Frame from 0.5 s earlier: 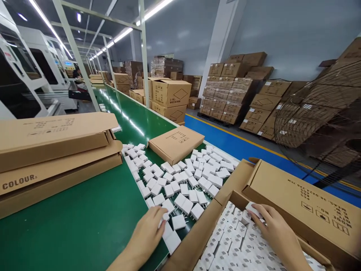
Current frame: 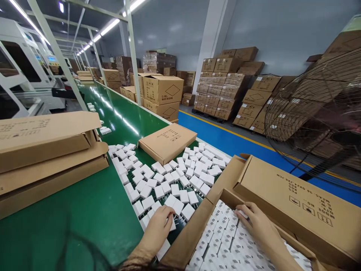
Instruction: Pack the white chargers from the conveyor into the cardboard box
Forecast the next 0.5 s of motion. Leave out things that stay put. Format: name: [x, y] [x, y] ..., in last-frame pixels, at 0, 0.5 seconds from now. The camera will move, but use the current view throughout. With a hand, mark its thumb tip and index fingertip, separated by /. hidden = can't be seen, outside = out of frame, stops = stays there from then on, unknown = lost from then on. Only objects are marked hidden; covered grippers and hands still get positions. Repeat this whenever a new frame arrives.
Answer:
left hand: [169, 216]/[176, 220] [179, 220]/[180, 205]
right hand: [238, 213]/[236, 214] [199, 210]/[194, 210]

